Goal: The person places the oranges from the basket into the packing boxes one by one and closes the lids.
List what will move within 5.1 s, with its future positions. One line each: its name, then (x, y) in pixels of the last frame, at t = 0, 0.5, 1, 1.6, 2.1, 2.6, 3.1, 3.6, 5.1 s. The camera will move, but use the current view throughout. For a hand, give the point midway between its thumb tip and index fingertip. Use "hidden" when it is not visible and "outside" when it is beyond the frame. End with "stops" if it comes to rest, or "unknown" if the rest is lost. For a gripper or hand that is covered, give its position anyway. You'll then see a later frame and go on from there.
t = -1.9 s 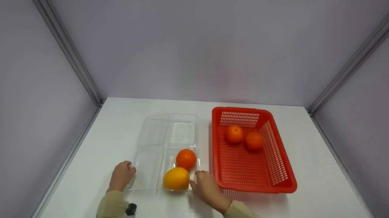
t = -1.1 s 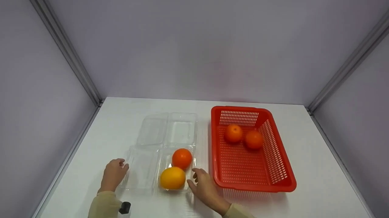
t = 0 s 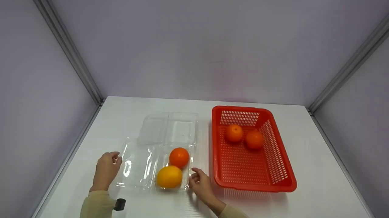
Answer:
clear plastic clamshell box with two oranges: (158, 167) (158, 166) (157, 166) (157, 165) (157, 165) (158, 164) (160, 164) (162, 164) (169, 164)
left hand: (121, 155) (119, 153) (117, 155) (120, 153) (123, 152) (126, 152) (128, 151) (132, 151) (151, 150)

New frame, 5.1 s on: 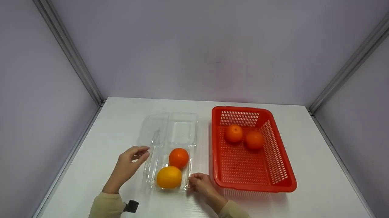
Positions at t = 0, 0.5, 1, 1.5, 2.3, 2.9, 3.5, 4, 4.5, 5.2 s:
left hand: (151, 151) (156, 150) (160, 152) (165, 152) (169, 157) (162, 155) (164, 158) stops

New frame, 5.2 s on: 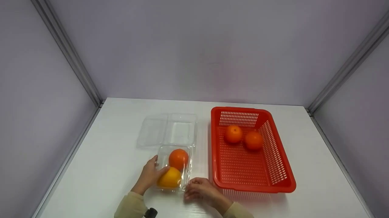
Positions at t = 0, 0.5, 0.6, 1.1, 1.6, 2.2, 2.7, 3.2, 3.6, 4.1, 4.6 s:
right hand: (187, 184) (187, 185) (187, 185) (187, 186) (188, 186) (190, 178) (190, 164) (191, 152) stops

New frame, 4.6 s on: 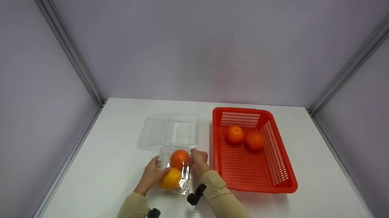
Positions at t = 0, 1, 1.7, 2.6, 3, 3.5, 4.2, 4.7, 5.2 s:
clear plastic clamshell box with two oranges: (175, 170) (175, 169) (175, 169) (175, 170) (175, 170) (173, 169) (160, 168) (149, 166) (143, 165)
left hand: (165, 160) (166, 161) (165, 161) (166, 159) (165, 161) (162, 160) (149, 160) (139, 160) (133, 158)
right hand: (192, 150) (192, 149) (191, 145) (195, 143) (203, 142) (214, 142) (221, 143) (229, 141) (235, 141)

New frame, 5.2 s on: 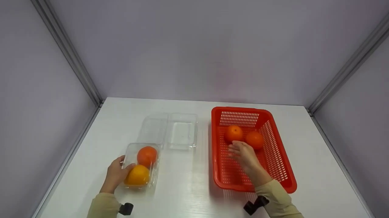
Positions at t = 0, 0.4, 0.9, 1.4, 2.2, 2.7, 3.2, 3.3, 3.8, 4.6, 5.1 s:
left hand: (131, 159) (130, 158) (139, 152) (155, 152) (178, 155) (183, 154) (188, 152) (188, 151) (190, 152) (196, 149) (203, 145)
right hand: (234, 141) (239, 141) (244, 141) (248, 141) (259, 141) (269, 142) (280, 143) (282, 144) (287, 150) (284, 153) (281, 154)

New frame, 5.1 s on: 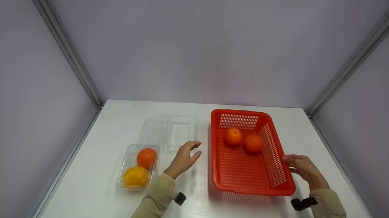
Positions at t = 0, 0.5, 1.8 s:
left hand: (202, 146) (211, 138) (230, 126)

